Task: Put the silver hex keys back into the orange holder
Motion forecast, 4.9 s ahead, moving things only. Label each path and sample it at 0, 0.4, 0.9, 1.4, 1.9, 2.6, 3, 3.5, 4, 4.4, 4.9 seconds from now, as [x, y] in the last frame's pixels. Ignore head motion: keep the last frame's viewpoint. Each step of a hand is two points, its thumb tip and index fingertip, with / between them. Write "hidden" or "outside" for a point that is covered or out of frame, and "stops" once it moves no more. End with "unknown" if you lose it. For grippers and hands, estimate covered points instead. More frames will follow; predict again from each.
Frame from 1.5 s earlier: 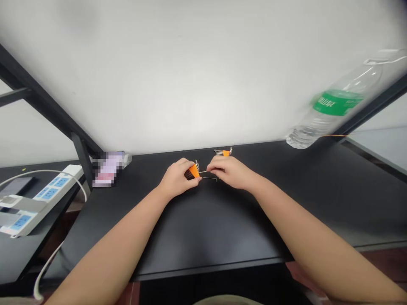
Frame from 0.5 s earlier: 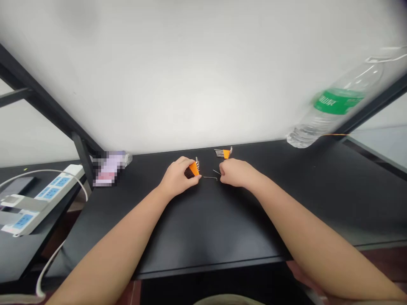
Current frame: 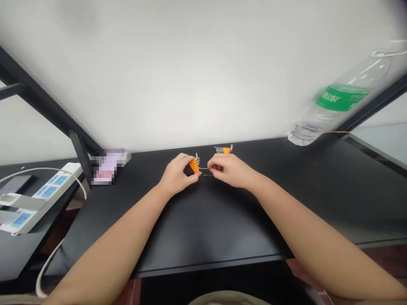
orange hex key holder: [194, 166] [194, 167] [195, 167] [194, 168] [195, 167] [196, 169] [192, 168] [184, 162] stops
orange hex key holder: [226, 151] [226, 151] [226, 151] [226, 151] [226, 151] [226, 151] [226, 151] [214, 160] [196, 174] stops
left hand: [197, 173]/[197, 162] [199, 175]/[197, 164] [199, 176]/[198, 166] [199, 176]/[197, 164] [198, 175]/[198, 163] [199, 177]/[199, 167] [197, 176]/[196, 168] [188, 168]/[188, 154] [198, 178]/[200, 175] stops
right hand: [213, 171]/[212, 174] [214, 169]/[211, 174] [208, 174]/[204, 176] [218, 180]/[219, 181] [215, 176]/[214, 178] [207, 175]/[203, 180] [218, 165]/[213, 165] [226, 164]/[214, 162] [209, 175]/[199, 166] [204, 182]/[197, 168] [205, 179]/[200, 173]

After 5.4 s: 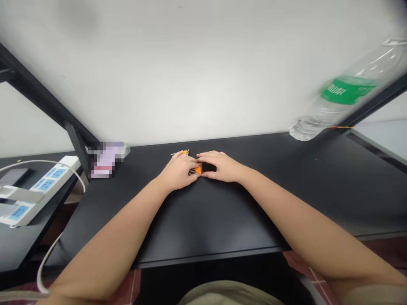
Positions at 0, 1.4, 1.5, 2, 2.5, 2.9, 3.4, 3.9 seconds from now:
bunch of silver hex keys: hidden hidden [209, 169] [214, 168] [214, 165] [211, 163] [214, 158] [214, 158]
left hand: [198, 174]/[200, 174] [205, 180]/[202, 179] [205, 179]/[201, 179] [200, 178]/[196, 177] stops
right hand: [205, 174]/[196, 162] [210, 167]/[209, 167] [212, 166]/[211, 166] [223, 160]/[218, 161] [224, 168]/[218, 165] [221, 164]/[218, 163] [202, 173]/[206, 177] [226, 162]/[228, 165]

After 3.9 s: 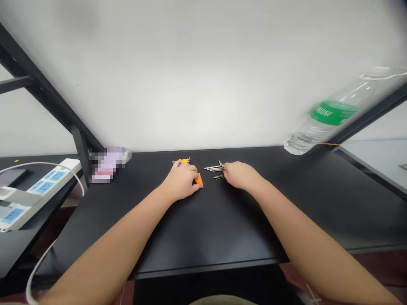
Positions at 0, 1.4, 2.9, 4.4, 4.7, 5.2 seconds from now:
orange hex key holder: [199, 180] [199, 179] [196, 178] [193, 176] [193, 175] [194, 169]
bunch of silver hex keys: [214, 168] [216, 167] [209, 171] [206, 178] [208, 180] [213, 177]
left hand: [202, 185]/[197, 184] [201, 185]/[197, 184] [197, 181]/[193, 181] [195, 178]/[191, 179] [195, 178]/[192, 177] [196, 176]/[197, 164]
right hand: [226, 171]/[227, 174] [228, 169]/[220, 163] [213, 175]/[205, 173] [215, 183]/[206, 178] [214, 181]/[208, 180] [217, 182]/[214, 185]

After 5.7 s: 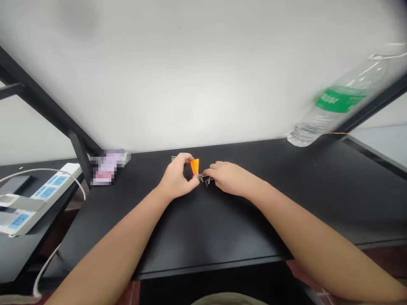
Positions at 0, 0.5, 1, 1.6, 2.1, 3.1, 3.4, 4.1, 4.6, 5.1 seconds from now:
orange hex key holder: [195, 166] [194, 165] [199, 167] [202, 172] [194, 166] [198, 170] [198, 170] [201, 174] [199, 171] [191, 163]
left hand: [195, 175]/[194, 160] [196, 174]/[192, 161] [199, 177]/[197, 166] [204, 179]/[206, 169] [197, 173]/[195, 161] [204, 179]/[199, 170] [201, 178]/[202, 165] [206, 183]/[207, 176] [205, 178]/[204, 166] [198, 169]/[194, 156]
right hand: [220, 178]/[209, 180] [216, 153]/[215, 151] [209, 157]/[209, 158] [202, 163]/[205, 171] [217, 184]/[218, 186] [204, 165]/[202, 168] [204, 165]/[207, 175] [203, 167]/[205, 166] [206, 163]/[199, 166] [211, 179]/[212, 182]

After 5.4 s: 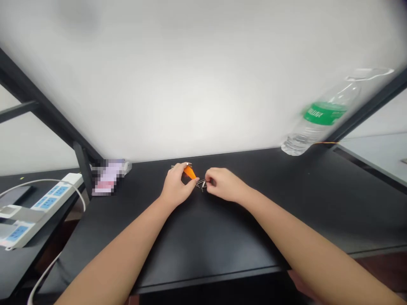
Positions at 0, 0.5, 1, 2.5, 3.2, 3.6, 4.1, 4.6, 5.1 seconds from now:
orange hex key holder: [189, 172] [195, 176] [195, 176] [197, 177] [196, 175] [196, 176] [191, 172] [195, 176] [194, 175]
left hand: [197, 178]/[193, 166] [202, 184]/[197, 170] [202, 184]/[197, 170] [202, 184]/[201, 171] [200, 181]/[199, 169] [200, 181]/[200, 169] [197, 177]/[193, 164] [202, 182]/[196, 168] [201, 182]/[195, 170]
right hand: [210, 184]/[209, 185] [208, 168]/[206, 166] [212, 167]/[209, 169] [208, 169]/[201, 161] [202, 174]/[194, 164] [205, 172]/[200, 169] [216, 190]/[215, 192] [206, 171]/[209, 169] [205, 173]/[207, 172]

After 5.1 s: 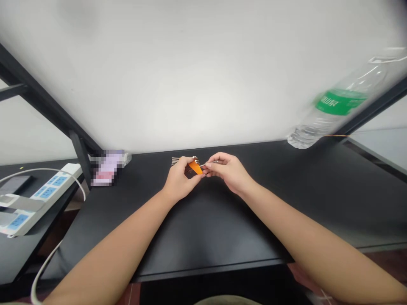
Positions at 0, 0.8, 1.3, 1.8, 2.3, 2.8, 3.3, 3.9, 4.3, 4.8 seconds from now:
right hand: [207, 165]/[209, 165] [203, 167]/[204, 171] [207, 171]/[204, 178] [211, 177]/[210, 181] [209, 169]/[207, 164] [206, 167]/[205, 166] [204, 169]/[203, 169] [209, 163]/[208, 164] [209, 165]/[203, 166] [203, 172]/[209, 178]

